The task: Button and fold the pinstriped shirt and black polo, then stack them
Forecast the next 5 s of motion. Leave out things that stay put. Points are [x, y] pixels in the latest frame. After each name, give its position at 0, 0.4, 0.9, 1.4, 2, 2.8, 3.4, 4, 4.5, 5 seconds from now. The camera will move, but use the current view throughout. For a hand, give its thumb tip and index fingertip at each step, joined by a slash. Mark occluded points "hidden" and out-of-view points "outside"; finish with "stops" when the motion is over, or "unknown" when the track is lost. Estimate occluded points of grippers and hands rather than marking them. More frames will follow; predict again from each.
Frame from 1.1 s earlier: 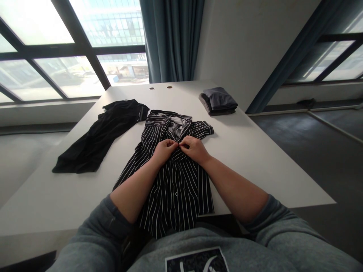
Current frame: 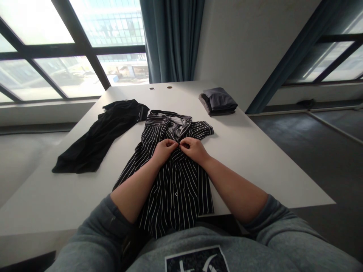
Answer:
left hand: [179, 144]/[176, 146] [179, 145]/[176, 144] [179, 144]/[176, 143] [179, 145]/[178, 143] [179, 144]/[177, 145] [178, 146]/[177, 147] [176, 146]/[177, 145] [178, 148]/[178, 148] [179, 152]/[179, 152] [176, 151]/[175, 152]
right hand: [181, 146]/[181, 147] [180, 144]/[180, 146] [181, 145]/[181, 147] [180, 145]/[179, 145] [179, 147]/[180, 146] [180, 149]/[181, 150] [180, 148]/[181, 149] [181, 146]/[180, 146] [185, 139]/[181, 138] [184, 148]/[180, 148]

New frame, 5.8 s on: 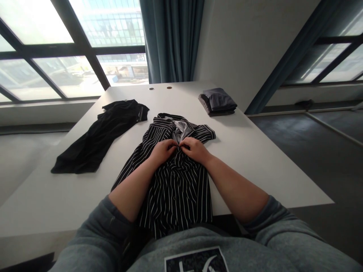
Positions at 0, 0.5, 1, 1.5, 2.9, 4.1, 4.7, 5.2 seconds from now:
right hand: [182, 148]/[179, 148] [187, 144]/[184, 144] [184, 147]/[181, 147] [185, 145]/[180, 142] [180, 146]/[179, 145] [184, 143]/[178, 137] [184, 143]/[181, 145] [182, 146]/[180, 146]

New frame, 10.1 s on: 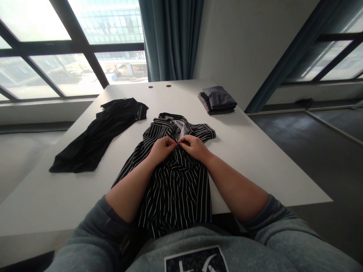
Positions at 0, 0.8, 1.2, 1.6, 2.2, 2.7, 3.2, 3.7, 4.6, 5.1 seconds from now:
right hand: [180, 144]/[178, 144] [181, 143]/[180, 143] [182, 141]/[182, 140] [177, 149]/[179, 147] [183, 139]/[184, 138] [180, 142]/[182, 140] [178, 142]/[183, 141] [183, 140]/[187, 137] [180, 143]/[184, 139] [180, 142]/[182, 140]

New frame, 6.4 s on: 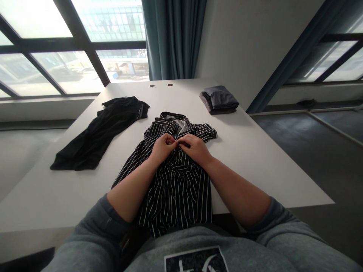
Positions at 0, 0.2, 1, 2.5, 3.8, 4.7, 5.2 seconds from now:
left hand: [179, 143]/[174, 143] [179, 143]/[174, 143] [180, 143]/[177, 142] [175, 147]/[175, 148] [176, 143]/[171, 145] [183, 149]/[181, 145] [178, 146]/[178, 146]
right hand: [180, 145]/[176, 144] [181, 145]/[177, 144] [180, 146]/[178, 145] [184, 154]/[180, 156] [186, 141]/[182, 143] [184, 146]/[182, 145] [184, 147]/[181, 144]

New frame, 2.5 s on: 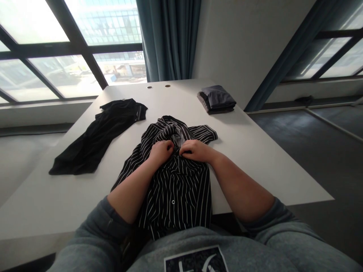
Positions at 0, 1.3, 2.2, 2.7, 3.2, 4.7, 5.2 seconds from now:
left hand: [173, 148]/[174, 149] [174, 144]/[170, 146] [181, 149]/[179, 145] [176, 147]/[176, 147] stops
right hand: [183, 154]/[179, 157] [184, 142]/[180, 143] [183, 146]/[180, 146] stops

